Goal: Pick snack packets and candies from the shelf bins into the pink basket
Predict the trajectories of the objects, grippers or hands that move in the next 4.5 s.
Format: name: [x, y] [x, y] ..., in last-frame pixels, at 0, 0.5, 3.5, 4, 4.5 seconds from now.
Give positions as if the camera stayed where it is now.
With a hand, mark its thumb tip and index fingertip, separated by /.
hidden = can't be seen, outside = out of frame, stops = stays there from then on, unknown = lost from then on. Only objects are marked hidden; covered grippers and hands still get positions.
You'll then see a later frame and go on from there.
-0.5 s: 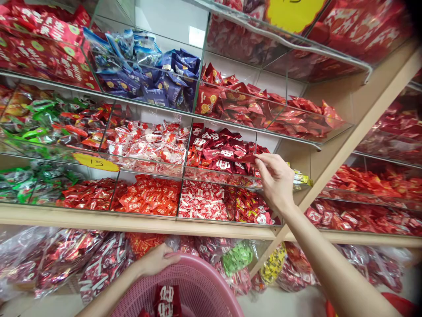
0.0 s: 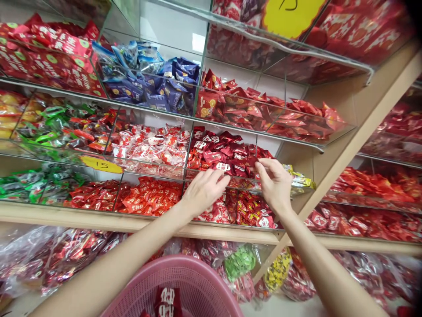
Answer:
pink plastic basket: [173, 298] [173, 298] [173, 298] outside outside
dark red snack packet: [253, 163] [258, 203] hidden hidden [238, 279]
left hand: [224, 185]/[228, 179] [191, 220]/[199, 217] unknown
right hand: [257, 165]/[253, 163] [265, 211]/[261, 206] unknown

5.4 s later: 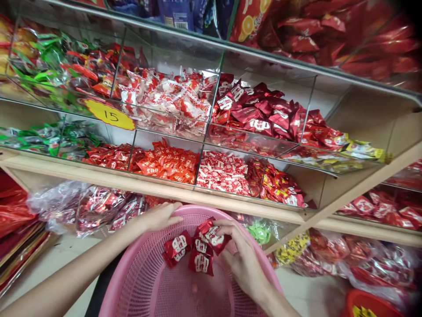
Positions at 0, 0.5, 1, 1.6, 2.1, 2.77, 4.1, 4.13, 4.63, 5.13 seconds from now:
pink plastic basket: [191, 277] [192, 281] [192, 281] [192, 281] [194, 269] [205, 221] [197, 250] stops
dark red snack packet: [212, 234] [202, 232] [183, 234] [186, 227] stops
dark red snack packet: hidden hidden hidden hidden hidden hidden [231, 202] [229, 203] [213, 202] [203, 215]
left hand: [183, 217]/[184, 209] [206, 229]/[208, 221] [179, 230]/[179, 228] [178, 209]/[180, 199] [171, 214]/[184, 208] [174, 214]/[182, 207] unknown
right hand: [223, 246]/[216, 238] [219, 241]/[212, 226] unknown

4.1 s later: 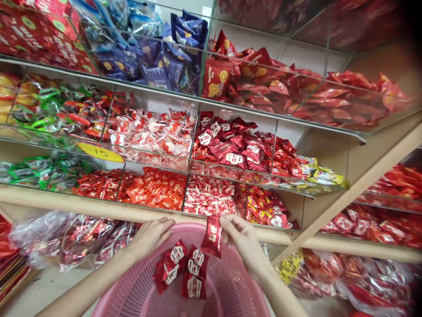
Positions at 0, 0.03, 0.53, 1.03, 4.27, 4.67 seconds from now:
pink plastic basket: [181, 286] [181, 287] outside stops
dark red snack packet: [212, 235] [211, 235] [195, 235] [185, 248] hidden hidden
right hand: [223, 216]/[221, 228] [221, 217]/[220, 229] [204, 257]/[192, 245] [198, 256]/[193, 226] [266, 144]/[251, 125] [271, 144]/[263, 116]

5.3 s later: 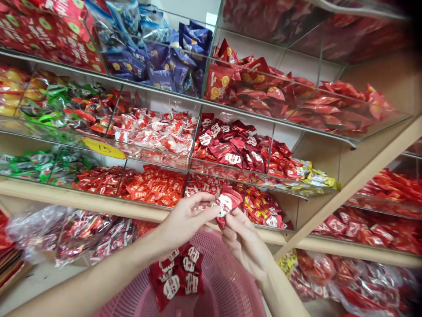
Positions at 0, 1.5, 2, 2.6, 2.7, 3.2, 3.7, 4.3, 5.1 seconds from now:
dark red snack packet: [226, 205] [214, 224] [208, 229] [188, 258] [187, 256] [169, 240] [173, 261] [174, 253] [171, 253]
left hand: [222, 207]/[222, 200] [207, 231]/[201, 238] [194, 238]/[193, 238] [177, 270]/[183, 248] [177, 271]/[182, 247] [166, 250]/[169, 229] [170, 274]/[172, 262] [183, 289]/[197, 260] [168, 272]/[175, 252]
right hand: [226, 217]/[224, 208] [223, 212]/[219, 224] [205, 234]/[200, 226] [191, 266]/[185, 253] [190, 263]/[188, 254] [187, 311]/[188, 314] unknown

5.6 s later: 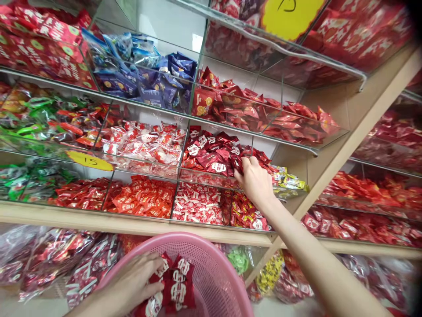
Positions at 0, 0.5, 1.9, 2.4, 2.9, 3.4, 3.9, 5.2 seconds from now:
dark red snack packet: [162, 267] hidden [169, 254] [164, 256] [164, 269] [161, 270] [157, 272] [157, 272]
dark red snack packet: [239, 165] [233, 179] [190, 237] [176, 248] [190, 246] [189, 259] [186, 288] hidden
left hand: [160, 286]/[165, 266] [172, 251]/[174, 263] [165, 239]/[179, 245] [171, 237]/[181, 237] [169, 272]/[176, 257] [159, 280]/[177, 258] [158, 268]/[172, 255] [139, 267]/[150, 258]
right hand: [237, 169]/[241, 166] [231, 191]/[233, 176] [194, 247]/[192, 230] [170, 262]/[169, 242] [188, 256]/[188, 245] [187, 269]/[189, 264] [187, 305]/[188, 293] unknown

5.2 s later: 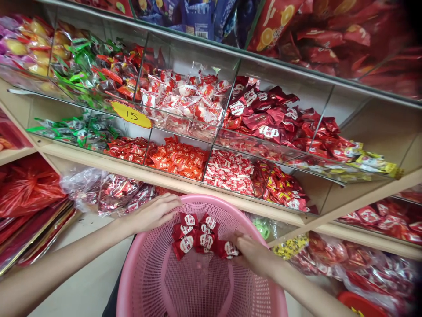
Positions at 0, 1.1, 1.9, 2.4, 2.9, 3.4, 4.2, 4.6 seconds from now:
dark red snack packet: hidden hidden [254, 118] [254, 118] [254, 118] [280, 106] [306, 185] [284, 196]
left hand: [176, 213]/[184, 208] [177, 215]/[185, 210] [176, 214]/[184, 207] [171, 217]/[178, 205] [196, 216]/[205, 204] [240, 188]/[250, 184] [267, 140]/[282, 126] [270, 135]/[284, 126]

